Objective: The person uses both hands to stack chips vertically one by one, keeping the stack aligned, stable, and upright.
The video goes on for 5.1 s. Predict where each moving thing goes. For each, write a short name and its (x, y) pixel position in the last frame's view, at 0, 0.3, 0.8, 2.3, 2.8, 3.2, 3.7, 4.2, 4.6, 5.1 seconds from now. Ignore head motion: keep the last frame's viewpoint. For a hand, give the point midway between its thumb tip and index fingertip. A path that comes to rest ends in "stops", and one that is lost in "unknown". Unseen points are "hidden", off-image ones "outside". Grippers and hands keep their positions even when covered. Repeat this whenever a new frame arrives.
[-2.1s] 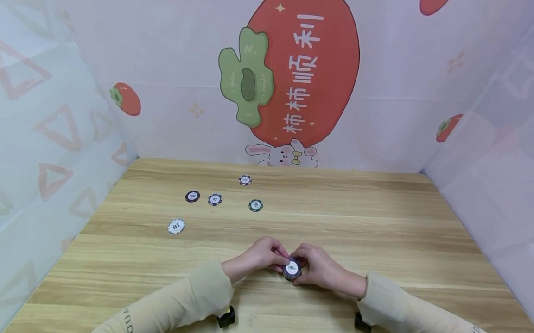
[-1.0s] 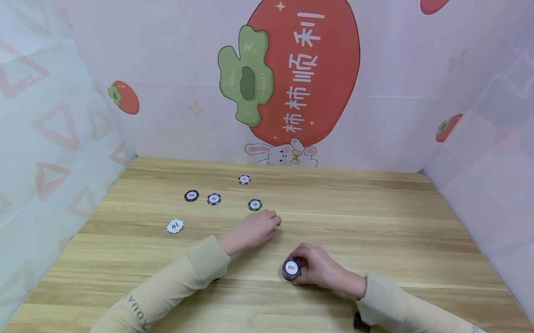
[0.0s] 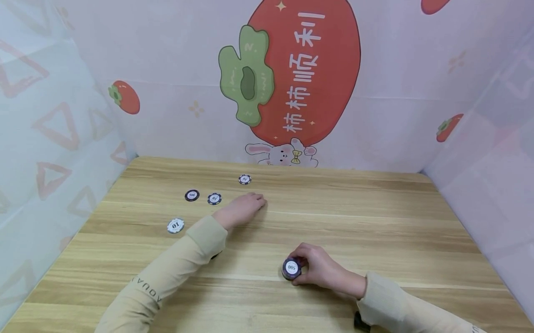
green poker chip: hidden hidden (257, 209) (254, 214) (257, 223) (263, 230) (271, 240) (279, 250) (283, 253) (286, 260)
left hand: (259, 205) (255, 208) (254, 208) (249, 212) (253, 219) (260, 229) (268, 240) (277, 248) (279, 250) (280, 257)

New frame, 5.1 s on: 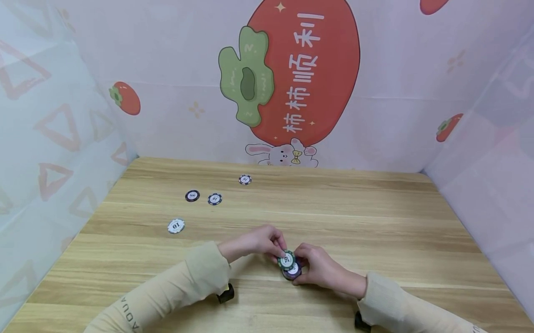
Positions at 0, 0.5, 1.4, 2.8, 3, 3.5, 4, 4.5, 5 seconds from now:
left hand: (280, 256) (285, 260) (286, 263) (284, 260) (278, 252) (253, 232) (222, 219) (194, 216) (176, 226)

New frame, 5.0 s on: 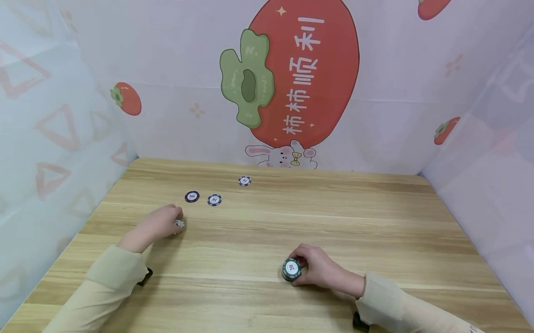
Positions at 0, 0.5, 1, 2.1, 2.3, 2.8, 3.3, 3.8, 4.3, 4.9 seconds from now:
white poker chip: (178, 225) (178, 225) (179, 226) (226, 236) (235, 241) (255, 253) (268, 259) (278, 259) (285, 262) (292, 267)
left hand: (176, 226) (175, 227) (175, 224) (221, 238) (231, 243) (253, 254) (267, 258) (275, 255) (279, 257) (285, 262)

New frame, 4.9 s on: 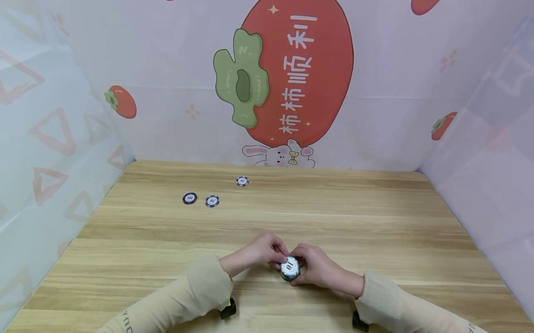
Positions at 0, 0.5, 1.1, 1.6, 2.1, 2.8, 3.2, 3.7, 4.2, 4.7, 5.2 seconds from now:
left hand: (283, 262) (284, 263) (282, 259) (267, 246) (250, 228) (223, 209) (216, 202) (210, 200) (211, 201) (212, 201) (216, 202)

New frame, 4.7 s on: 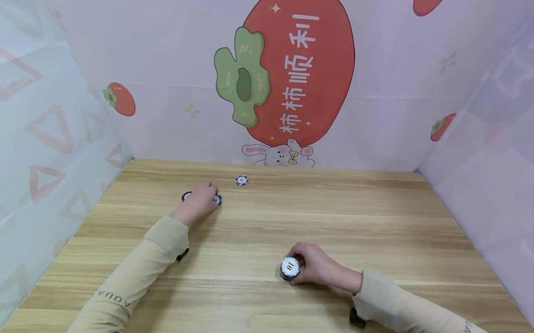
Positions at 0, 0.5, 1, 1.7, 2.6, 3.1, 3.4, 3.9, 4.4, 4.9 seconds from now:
blue and white poker chip: (215, 200) (217, 202) (227, 212) (252, 230) (274, 246) (279, 252) (282, 257) (288, 262) stops
left hand: (212, 200) (216, 202) (225, 211) (249, 231) (273, 246) (276, 248) (277, 253) (282, 257) stops

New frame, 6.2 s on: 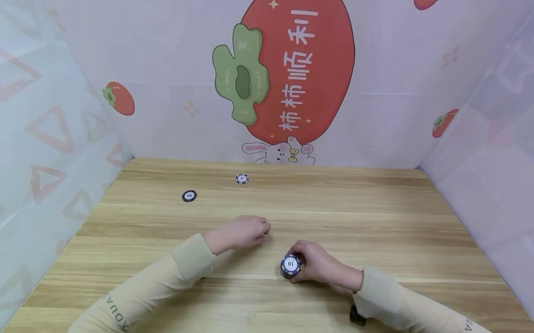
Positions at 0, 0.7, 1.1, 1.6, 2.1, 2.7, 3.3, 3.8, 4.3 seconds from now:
left hand: (260, 239) (236, 218) (222, 207) (209, 199) (198, 193) (188, 193) stops

